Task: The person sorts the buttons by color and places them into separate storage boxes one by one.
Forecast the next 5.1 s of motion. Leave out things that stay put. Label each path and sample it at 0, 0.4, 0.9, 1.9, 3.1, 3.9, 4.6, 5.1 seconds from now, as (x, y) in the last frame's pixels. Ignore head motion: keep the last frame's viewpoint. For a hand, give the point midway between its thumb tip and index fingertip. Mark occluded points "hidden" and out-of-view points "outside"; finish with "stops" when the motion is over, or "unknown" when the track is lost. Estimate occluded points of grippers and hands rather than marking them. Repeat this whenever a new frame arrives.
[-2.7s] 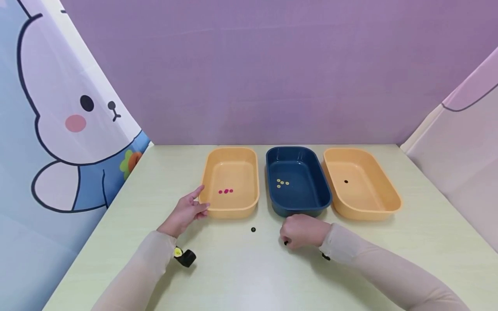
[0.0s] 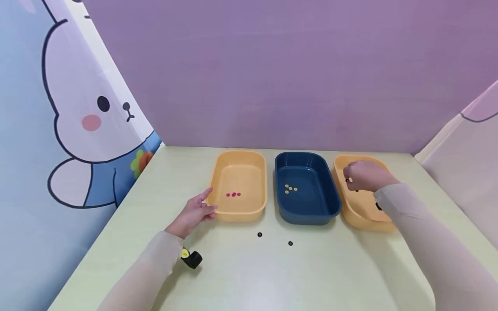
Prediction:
small black button: (347, 180) (353, 175) (356, 173) (355, 186) (353, 193) stops
right hand: (350, 184) (355, 179) (357, 178) (355, 189) (341, 179) (295, 230) (296, 243) (295, 244)

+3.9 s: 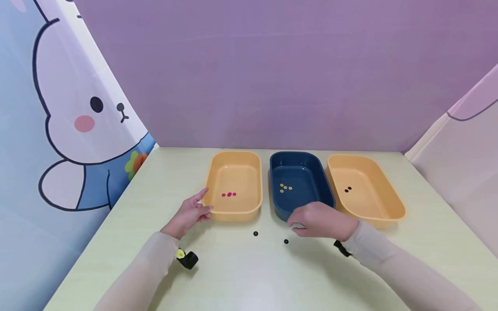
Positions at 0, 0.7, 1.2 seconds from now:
right hand: (291, 227) (292, 241) (291, 242)

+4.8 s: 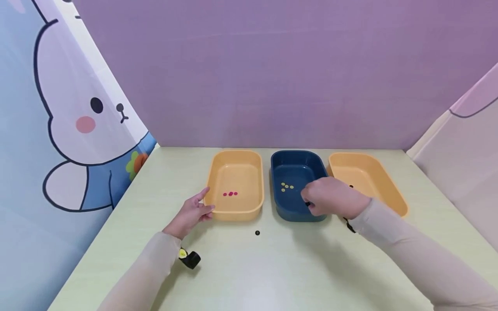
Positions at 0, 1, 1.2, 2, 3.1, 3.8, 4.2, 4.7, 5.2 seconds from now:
small black button: (307, 204) (325, 192) (327, 190) (340, 187) (352, 165) (348, 170) (349, 174) (349, 179) (347, 181)
right hand: (314, 205) (332, 195) (330, 196) (341, 191) (352, 169) (349, 174) (349, 179) (347, 184) (347, 185)

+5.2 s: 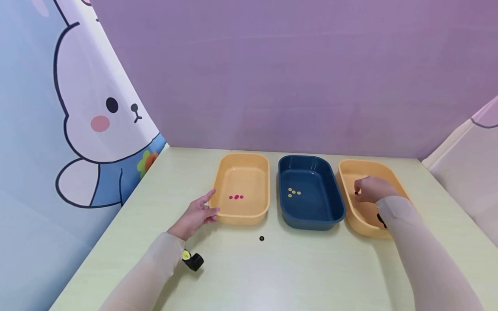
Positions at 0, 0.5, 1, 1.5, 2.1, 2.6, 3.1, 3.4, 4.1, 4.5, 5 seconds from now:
right hand: (357, 197) (358, 194) (355, 183) (339, 182) (310, 196) (290, 208) (266, 224) (259, 229) (259, 241) stops

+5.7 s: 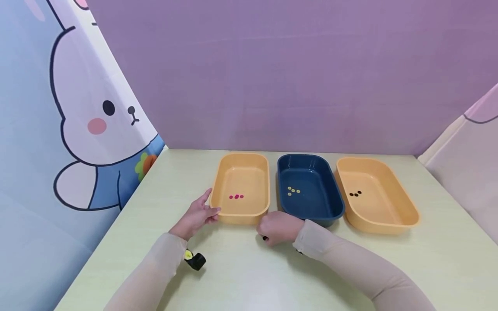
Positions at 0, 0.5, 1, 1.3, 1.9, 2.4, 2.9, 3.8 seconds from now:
small black button: (265, 238) (284, 224) (300, 207) (304, 205) (335, 190) (356, 181) (358, 180) (356, 187)
right hand: (267, 239) (287, 225) (305, 208) (310, 205) (337, 194) (355, 184) (357, 184) (356, 191)

